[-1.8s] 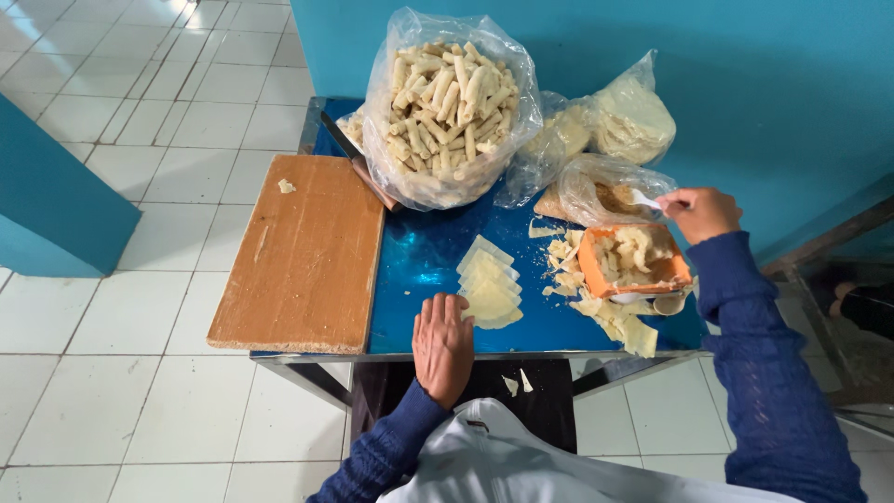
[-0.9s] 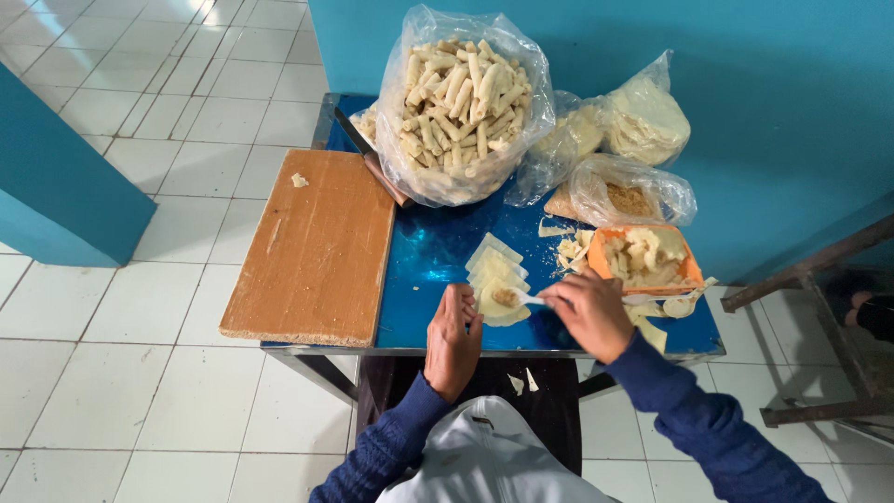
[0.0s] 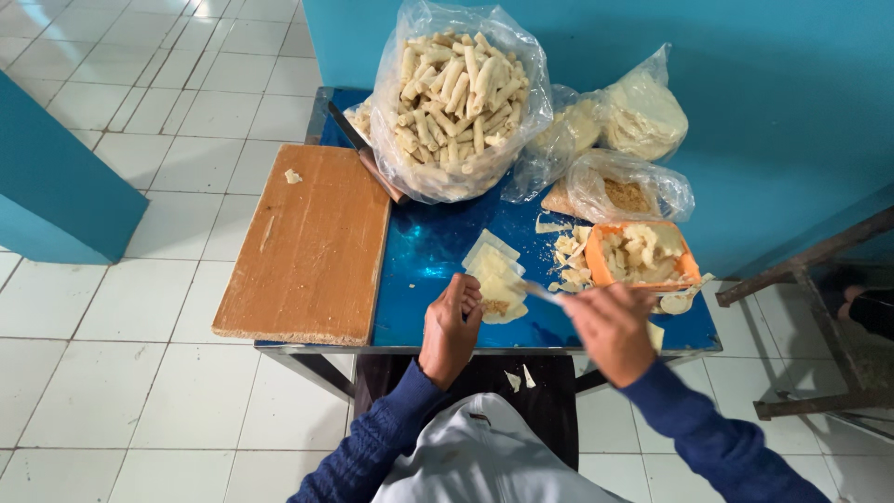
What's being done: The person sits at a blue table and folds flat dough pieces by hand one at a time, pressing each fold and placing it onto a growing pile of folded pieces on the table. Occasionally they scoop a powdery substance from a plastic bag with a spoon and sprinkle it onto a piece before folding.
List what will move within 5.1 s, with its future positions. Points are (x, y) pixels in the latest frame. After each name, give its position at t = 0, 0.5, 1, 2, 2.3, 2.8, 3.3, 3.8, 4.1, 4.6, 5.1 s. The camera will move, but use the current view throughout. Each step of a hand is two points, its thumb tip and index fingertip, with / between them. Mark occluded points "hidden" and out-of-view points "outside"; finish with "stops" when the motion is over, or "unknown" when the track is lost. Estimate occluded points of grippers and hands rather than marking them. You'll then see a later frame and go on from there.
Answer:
white plastic spoon: (539, 292) (633, 187) stops
left hand: (481, 303)/(476, 288) (483, 321)/(482, 298) (488, 324)/(486, 299) (481, 293)/(484, 293) (480, 298)/(487, 296) (487, 300)/(487, 298) (488, 299)/(490, 294) (481, 300)/(487, 295) (479, 304)/(489, 291) (487, 291)/(486, 289) (487, 293)/(482, 281)
right hand: (573, 308)/(563, 297) (579, 233)/(572, 230) (523, 315)/(525, 301) (507, 293)/(505, 288) (506, 307)/(501, 299) (499, 305)/(503, 296) (496, 292)/(497, 288) (498, 301)/(501, 292) (495, 297)/(498, 286) (498, 296)/(501, 287) (514, 301)/(502, 278)

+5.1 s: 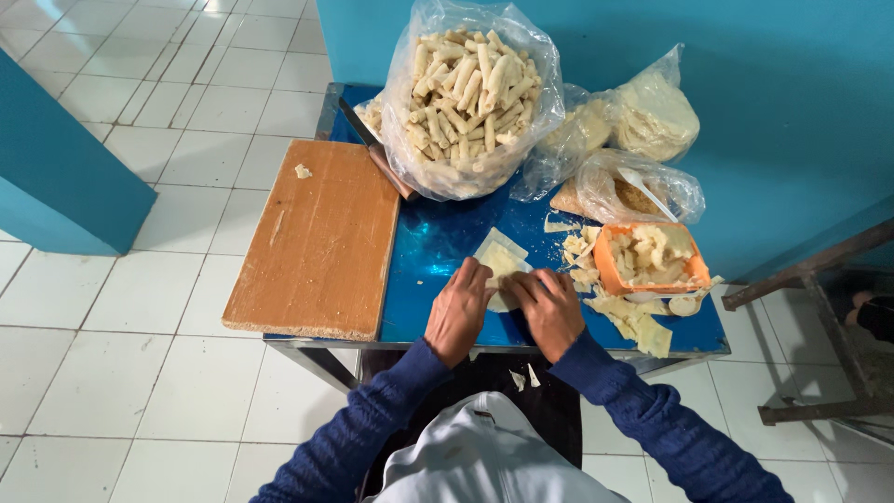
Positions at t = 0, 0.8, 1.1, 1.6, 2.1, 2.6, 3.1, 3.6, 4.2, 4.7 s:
white plastic spoon: (643, 189) (643, 189) (643, 189) (643, 189) (643, 189) (640, 187) (638, 185) (649, 197) (655, 198) (522, 285)
thin pale dough wrapper: (497, 284) (508, 268) (525, 255) (518, 290) (515, 291) hidden hidden hidden hidden hidden
left hand: (493, 291)/(489, 279) (515, 336)/(508, 295) (513, 331)/(509, 295) (511, 310)/(525, 295) (479, 301)/(481, 294) (440, 280)/(443, 276) (478, 298)/(458, 288) (479, 299)/(470, 295) (478, 300)/(473, 291) (481, 298)/(473, 286)
right hand: (520, 300)/(508, 277) (502, 272)/(486, 236) (535, 261)/(530, 221) (530, 304)/(513, 258) (540, 294)/(516, 263) (528, 67)/(513, 46) (633, 205)/(647, 185) (664, 185)/(660, 196) (675, 197)/(663, 192) (539, 284)/(536, 279)

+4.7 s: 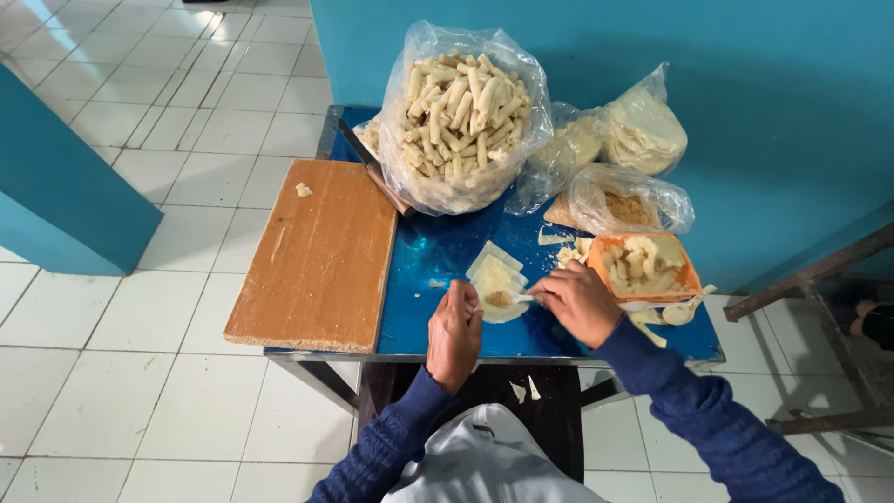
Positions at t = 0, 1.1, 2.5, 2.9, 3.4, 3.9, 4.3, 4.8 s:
white plastic spoon: (520, 298) (645, 210) (635, 221) stops
left hand: (480, 311)/(471, 300) (491, 306)/(480, 291) (502, 330)/(493, 297) (496, 312)/(494, 299) (489, 304)/(492, 299) (492, 302)/(489, 297) (489, 294)/(488, 290) (487, 304)/(481, 286)
right hand: (537, 296)/(534, 291) (659, 211)/(659, 199) (521, 314)/(513, 301) (509, 289)/(509, 286) (506, 306)/(503, 295) (497, 300)/(502, 291) (497, 301)/(500, 286) (518, 303)/(498, 282)

